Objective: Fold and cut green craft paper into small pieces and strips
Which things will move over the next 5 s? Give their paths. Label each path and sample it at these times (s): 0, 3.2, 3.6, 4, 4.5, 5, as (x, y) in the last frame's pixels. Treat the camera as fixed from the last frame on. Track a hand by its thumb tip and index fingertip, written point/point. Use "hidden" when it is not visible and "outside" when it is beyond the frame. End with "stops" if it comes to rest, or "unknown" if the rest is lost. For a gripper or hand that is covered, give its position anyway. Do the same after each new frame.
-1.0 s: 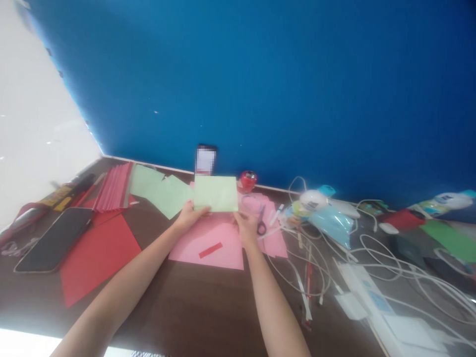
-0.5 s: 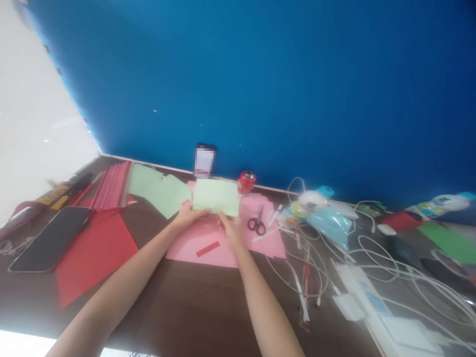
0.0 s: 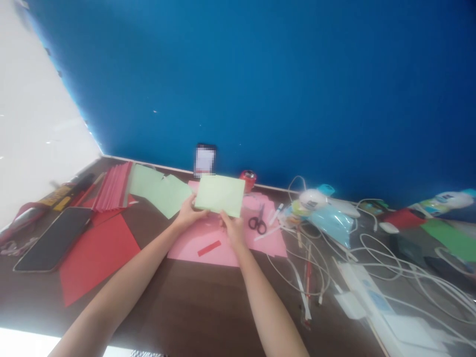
light green paper sheet: (220, 195) (229, 195) (230, 195) (230, 196) (228, 205) (230, 202)
right hand: (221, 211)/(220, 218) (232, 210)/(230, 217) stops

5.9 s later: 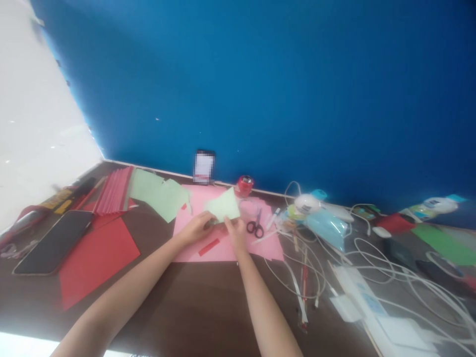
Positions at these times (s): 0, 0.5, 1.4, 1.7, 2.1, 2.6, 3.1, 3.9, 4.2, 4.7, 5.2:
light green paper sheet: (223, 206) (219, 204) (205, 242) (203, 243) (201, 244) (201, 244) (202, 246) stops
left hand: (214, 224)/(215, 225) (216, 228)/(217, 235) (214, 219)/(216, 216) (213, 217)/(216, 219) stops
right hand: (225, 217)/(226, 215) (227, 217)/(235, 209) (219, 219)/(218, 219) (219, 217)/(218, 218) (218, 218)/(217, 218) (218, 217)/(216, 218) (220, 217)/(219, 219) (217, 220)/(216, 220) stops

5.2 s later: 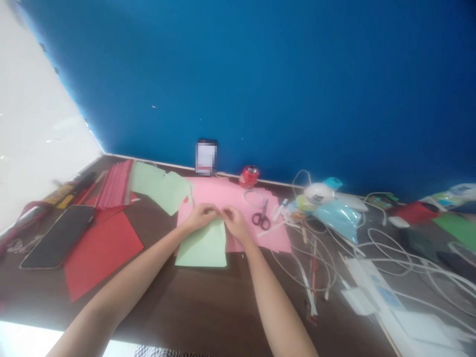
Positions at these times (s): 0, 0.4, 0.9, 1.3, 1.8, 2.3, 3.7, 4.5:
light green paper sheet: (205, 241) (205, 240) (206, 240) (209, 239) (209, 239) (210, 239) (212, 235) (212, 232)
left hand: (216, 213)/(220, 214) (217, 211)/(220, 214) (217, 209)/(219, 213) (215, 208)/(217, 214) (216, 207)/(217, 212) (216, 207)/(217, 211) (215, 204)/(216, 208) (213, 203)/(215, 207)

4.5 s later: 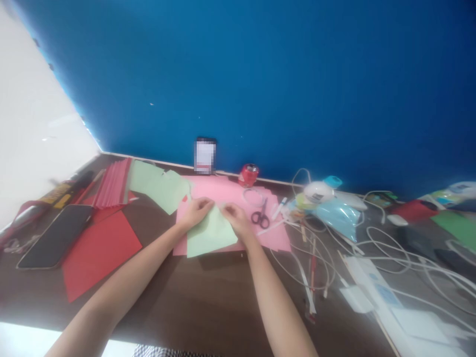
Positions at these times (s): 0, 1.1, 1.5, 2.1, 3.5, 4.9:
light green paper sheet: (211, 231) (211, 228) (211, 224) (215, 211) stops
left hand: (212, 202)/(214, 205) (211, 201)/(213, 203) (209, 200)/(211, 199) stops
right hand: (222, 210)/(223, 210) (222, 211)/(223, 211) (222, 212)/(223, 211) (233, 203)/(233, 203) (231, 203)/(232, 202) (229, 205)/(229, 205)

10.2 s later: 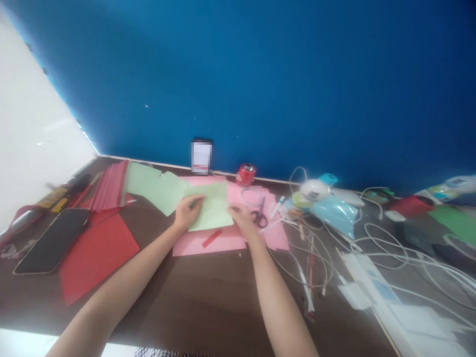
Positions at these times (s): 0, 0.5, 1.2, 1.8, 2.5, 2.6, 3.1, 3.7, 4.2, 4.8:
light green paper sheet: (209, 206) (212, 215) (213, 198) (212, 197) (212, 198) (211, 198) (212, 199) (212, 202) (210, 196) (210, 230)
left hand: (201, 201)/(205, 198) (203, 209)/(209, 205) (204, 202)/(202, 190) (205, 204)/(206, 197) (205, 205)/(206, 197) (205, 205)/(206, 196) (208, 206)/(208, 197) (209, 208)/(210, 199) (205, 203)/(204, 194) (186, 189)/(203, 190)
right hand: (227, 208)/(227, 212) (228, 208)/(226, 210) (231, 203)/(229, 205) (230, 203)/(231, 203) (229, 202)/(229, 204) (229, 202)/(229, 203) (231, 202)/(228, 202) (230, 202)/(226, 200) (234, 207)/(234, 195) (227, 209)/(225, 210)

